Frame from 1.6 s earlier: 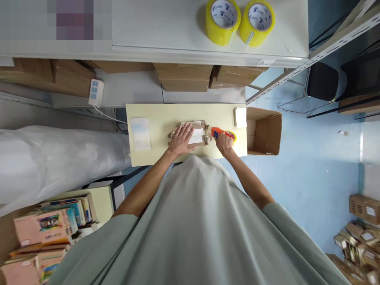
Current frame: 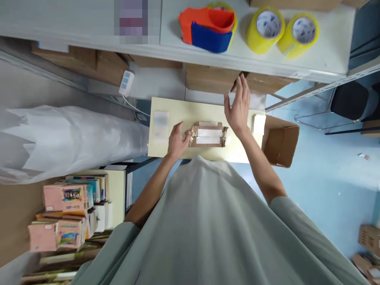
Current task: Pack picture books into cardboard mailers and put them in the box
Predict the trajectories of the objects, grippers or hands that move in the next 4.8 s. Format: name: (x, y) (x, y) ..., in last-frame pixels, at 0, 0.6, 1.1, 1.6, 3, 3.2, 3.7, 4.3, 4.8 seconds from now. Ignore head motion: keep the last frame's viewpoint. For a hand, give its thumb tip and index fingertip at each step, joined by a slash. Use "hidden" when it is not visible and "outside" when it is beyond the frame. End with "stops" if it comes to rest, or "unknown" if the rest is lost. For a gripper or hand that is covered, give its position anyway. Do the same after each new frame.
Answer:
small cardboard mailer box with white labels: (208, 135) (208, 133) (209, 132) (208, 132) (207, 127) (207, 127) (209, 131) (206, 128) (197, 126)
left hand: (188, 131)/(184, 121) (195, 134)/(192, 140) (188, 138)/(190, 137) (188, 147)/(192, 143) (194, 139)/(185, 127) (190, 130)/(184, 124) (183, 134)/(183, 130) (180, 129)/(181, 128) (164, 132)/(156, 127)
right hand: (228, 94)/(234, 76) (221, 137)/(220, 139) (225, 139)/(225, 136) (220, 148)/(222, 150) (228, 134)/(225, 138) (223, 131)/(226, 133) (227, 134)/(228, 138) (226, 132)/(228, 132) (219, 131)/(220, 132)

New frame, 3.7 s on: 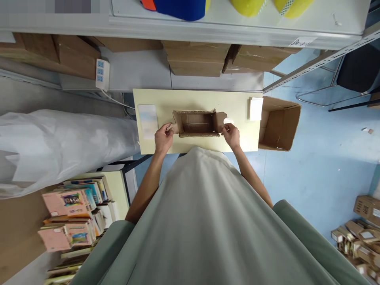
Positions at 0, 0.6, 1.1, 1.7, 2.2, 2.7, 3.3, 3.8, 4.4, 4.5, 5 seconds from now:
small cardboard mailer box with white labels: (198, 123) (195, 121) (184, 121) (180, 121) (191, 120) stops
picture book in white foam wrap: (148, 121) (148, 121) (149, 121) (148, 120) (162, 117) (202, 118) (202, 121) (195, 133) (195, 119) (196, 121) (196, 126)
left hand: (172, 129)/(172, 124) (168, 124)/(170, 122) (153, 127)/(144, 123) (148, 124)/(144, 125) (147, 125)/(150, 126) (187, 130)/(179, 130) (200, 130)/(175, 94) (186, 126)/(185, 120) (179, 114)/(178, 110) (181, 117)/(181, 114) (183, 124)/(185, 124)
right hand: (220, 124)/(222, 128) (218, 123)/(221, 122) (209, 123)/(211, 124) (209, 127)/(210, 129) (191, 125)/(196, 109) (206, 124)/(204, 116) (211, 124)/(207, 125) (205, 131)/(203, 129) (214, 118)/(213, 112) (215, 120)/(213, 116) (213, 121)/(211, 124)

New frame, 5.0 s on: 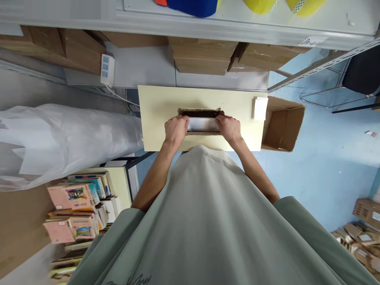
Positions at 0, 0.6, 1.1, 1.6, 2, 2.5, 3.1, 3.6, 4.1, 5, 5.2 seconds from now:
orange and blue tape dispenser: (189, 7) (189, 7) (189, 7) (189, 7) (189, 7) (189, 7) (189, 7) (189, 7) outside (191, 82) (193, 109)
left hand: (188, 122)/(190, 122) (179, 118)/(173, 110) (197, 127)/(191, 114) (188, 122)/(186, 108) (187, 125)/(190, 117) (187, 125)/(189, 120) (184, 127)/(189, 123) (183, 126)/(187, 123) (159, 49)/(168, 47) (118, 109)/(122, 93) (108, 124)/(105, 104)
right hand: (218, 120)/(216, 122) (230, 116)/(229, 113) (209, 136)/(212, 120) (220, 123)/(222, 110) (219, 125)/(216, 116) (217, 128)/(215, 121) (217, 129)/(216, 123) (216, 124)/(217, 122) outside (177, 104)/(192, 86) (179, 128)/(192, 114)

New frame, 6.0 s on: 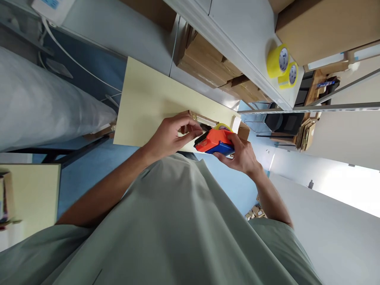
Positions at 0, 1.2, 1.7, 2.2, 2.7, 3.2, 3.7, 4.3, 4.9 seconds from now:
small cardboard mailer box with white labels: (199, 123) (189, 123) (191, 125) (196, 128) (201, 132) (200, 134) (208, 136) (208, 133) (210, 133)
orange and blue tape dispenser: (215, 141) (208, 126) (209, 127) (209, 128) (220, 134) (212, 140) (208, 139) (209, 136) (233, 141)
left hand: (205, 132)/(200, 133) (187, 121)/(183, 124) (195, 134)/(187, 115) unknown
right hand: (211, 153)/(221, 134) (201, 125)/(216, 128) (201, 127)/(216, 129) (203, 128)/(216, 129) (216, 134)/(227, 139) (212, 140)/(217, 142) (212, 138)/(214, 139) (213, 136)/(214, 134) (234, 142)/(238, 144)

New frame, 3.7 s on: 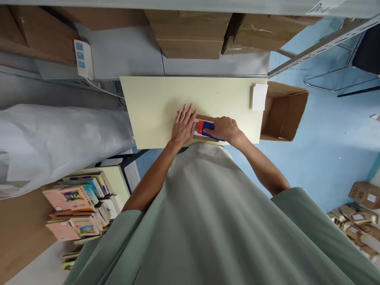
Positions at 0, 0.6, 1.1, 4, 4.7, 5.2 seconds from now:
small cardboard mailer box with white labels: (199, 127) (198, 125) (200, 125) (179, 106) (175, 111) (175, 111)
orange and blue tape dispenser: (208, 129) (209, 125) (245, 124) (208, 121) (212, 139) (221, 143)
left hand: (198, 123)/(198, 109) (197, 120)/(193, 107) (198, 120)/(190, 106) (161, 125)/(157, 116) (189, 143)/(194, 138) (208, 145)/(207, 146)
right hand: (205, 130)/(214, 128) (205, 126)/(212, 122) (239, 127)/(252, 127) (203, 121)/(207, 124) (204, 150)/(212, 140) (218, 154)/(221, 141)

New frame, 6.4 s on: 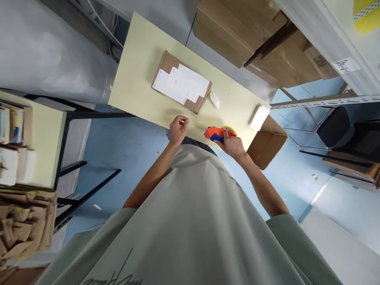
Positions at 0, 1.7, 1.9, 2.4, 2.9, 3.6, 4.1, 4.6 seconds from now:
small cardboard mailer box with white labels: (182, 82) (186, 84) (190, 88) (193, 87) (194, 89) (197, 94) (195, 103) (189, 101)
orange and blue tape dispenser: (219, 135) (214, 127) (206, 129) (199, 132) (212, 143) (222, 125) (198, 123) (193, 125)
left hand: (187, 119)/(186, 121) (195, 102)/(190, 109) (186, 109)/(182, 104) (210, 95)/(185, 74) (209, 98)/(187, 74) (206, 110)/(194, 81) (201, 115)/(200, 85) (207, 111)/(207, 97)
right hand: (213, 141)/(224, 132) (206, 131)/(213, 128) (200, 134)/(205, 130) (195, 137)/(199, 133) (208, 148)/(212, 146) (217, 131)/(221, 125) (201, 128)/(196, 123) (189, 130)/(186, 127)

